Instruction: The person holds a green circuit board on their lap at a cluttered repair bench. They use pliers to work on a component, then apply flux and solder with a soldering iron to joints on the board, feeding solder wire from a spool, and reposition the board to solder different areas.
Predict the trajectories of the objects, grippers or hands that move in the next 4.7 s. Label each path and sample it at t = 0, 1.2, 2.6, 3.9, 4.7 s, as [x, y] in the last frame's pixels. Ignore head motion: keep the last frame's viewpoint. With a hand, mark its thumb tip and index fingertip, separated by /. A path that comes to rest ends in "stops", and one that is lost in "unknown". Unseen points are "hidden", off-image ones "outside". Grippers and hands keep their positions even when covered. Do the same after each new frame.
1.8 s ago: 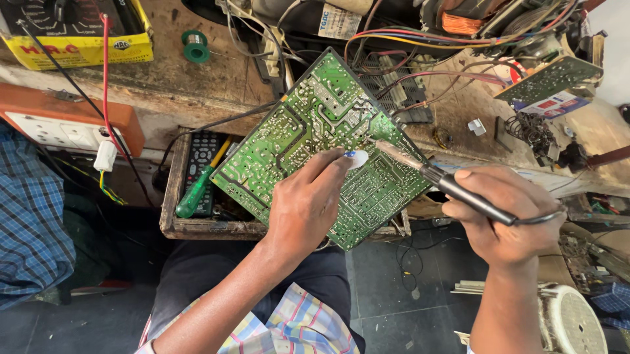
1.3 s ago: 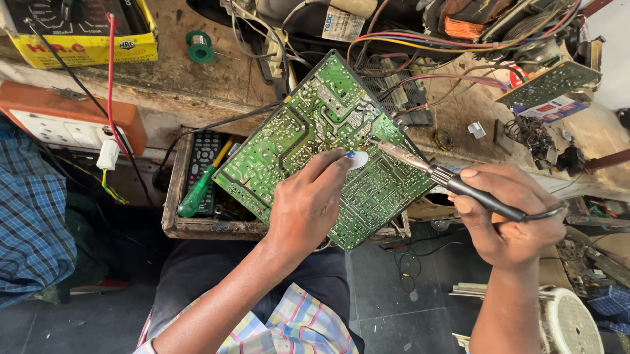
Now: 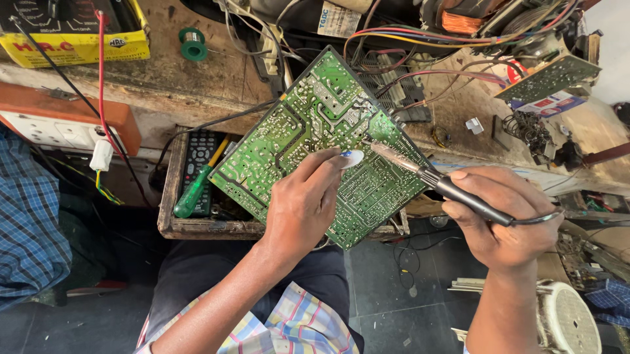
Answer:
black-handled soldering iron: [441, 184] [484, 212] [508, 186] [520, 219] [464, 197]
white and blue desoldering wick spool: [350, 158] [390, 169] [455, 131] hidden [354, 156]
left hand: [337, 177]/[344, 162] [374, 185]/[385, 171] [448, 116]/[457, 119] [477, 149]/[500, 147] [333, 178]/[345, 159]
right hand: [445, 199]/[467, 177] [501, 236]/[511, 214] [519, 199]/[516, 191] [544, 240]/[532, 233] [489, 222]/[496, 197]

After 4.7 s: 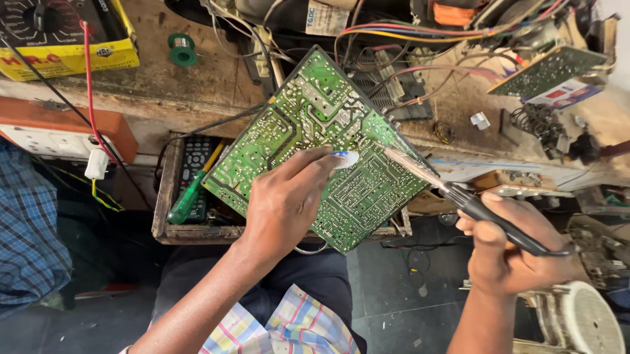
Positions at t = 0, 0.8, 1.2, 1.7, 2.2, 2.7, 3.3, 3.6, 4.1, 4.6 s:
black-handled soldering iron: [461, 199] [440, 187] [439, 187] [443, 185] [442, 185] [445, 180] [440, 179] [443, 178] [438, 182] [440, 185]
left hand: [323, 182]/[335, 162] [320, 176]/[334, 156] [321, 176]/[333, 155] [319, 179]/[334, 156] [318, 177]/[330, 154] [323, 173]/[329, 155] [321, 173]/[329, 158] [317, 177]/[326, 160] [313, 177]/[327, 155] [311, 177]/[326, 154]
right hand: [486, 225]/[495, 198] [458, 210]/[471, 185] [453, 203]/[465, 179] [455, 197]/[470, 176] [448, 199]/[470, 178] [456, 190]/[471, 169] [448, 188]/[466, 169] [456, 185]/[469, 167] [450, 190]/[465, 172] [453, 193]/[468, 173]

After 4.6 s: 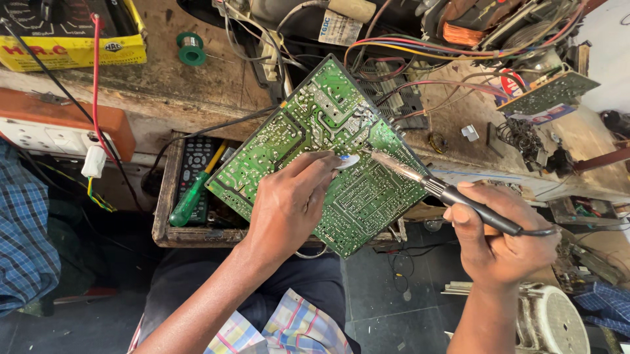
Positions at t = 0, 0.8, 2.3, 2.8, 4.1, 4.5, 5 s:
black-handled soldering iron: [447, 194] [447, 188] [398, 80] [396, 79] [389, 84] stops
white and blue desoldering wick spool: [346, 161] [345, 160] [357, 246] stops
left hand: [321, 183]/[337, 161] [329, 176]/[338, 161] [335, 261]/[351, 245] stops
right hand: [460, 202]/[473, 184] [459, 199]/[472, 182] [389, 24]/[438, 39] [393, 21]/[415, 42] [383, 28]/[409, 47] [386, 24]/[409, 44] [378, 35]/[396, 51]

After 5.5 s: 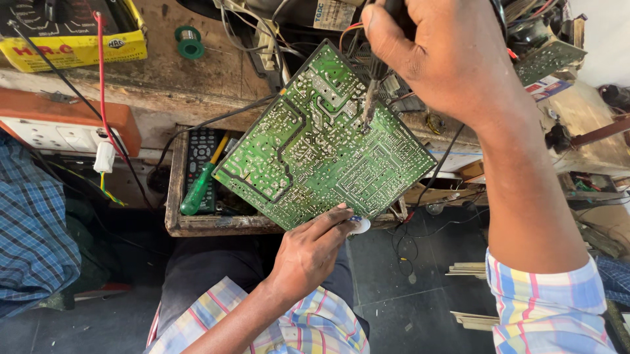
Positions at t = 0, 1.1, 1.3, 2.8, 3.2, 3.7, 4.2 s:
right hand: [369, 18]/[393, 35] [386, 14]/[406, 33] [384, 14]/[391, 28] [377, 18]/[384, 30] [377, 19]/[377, 30] [385, 16]/[399, 33] [379, 21]/[407, 42]

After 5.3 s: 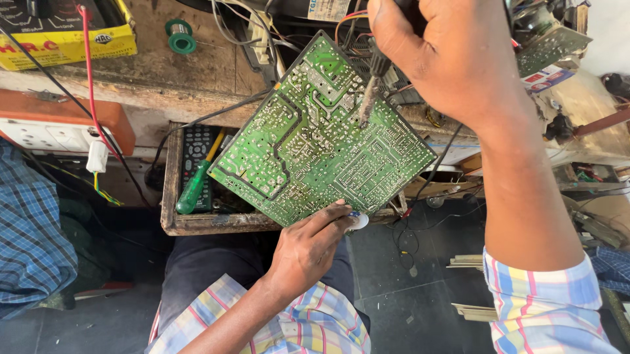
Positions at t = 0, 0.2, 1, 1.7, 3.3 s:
right hand: [381, 7]/[406, 26] [377, 20]/[399, 36] [395, 5]/[423, 26] [385, 10]/[411, 33] [388, 7]/[411, 31]

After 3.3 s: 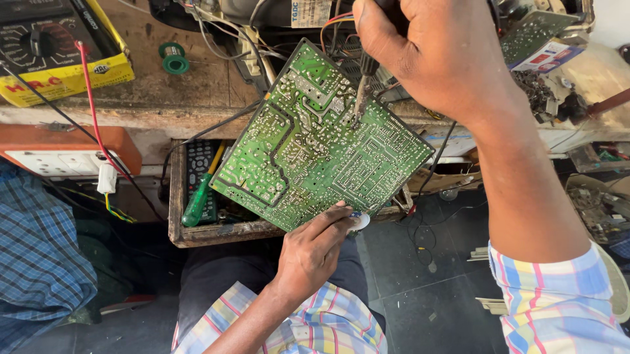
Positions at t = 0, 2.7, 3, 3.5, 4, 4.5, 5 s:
black-handled soldering iron: [369, 63] [560, 115] [559, 109] [547, 100] [538, 105] [526, 111] [526, 111]
white and blue desoldering wick spool: [358, 220] [194, 86] stops
large green circuit board: [318, 143] [290, 148] [289, 148] [295, 149] [303, 144] [317, 144] [317, 140]
left hand: [341, 234]/[351, 221] [293, 180]/[298, 163] [287, 183]/[291, 171] [294, 188]/[301, 176] [313, 203]/[322, 190] [334, 224]/[340, 200] [329, 228]/[345, 201]
right hand: [359, 11]/[386, 31] [554, 99]/[564, 99] [547, 99]/[554, 97] [529, 90]/[537, 95] [518, 122]/[527, 121] [373, 218]/[371, 206] [381, 206]/[376, 192]

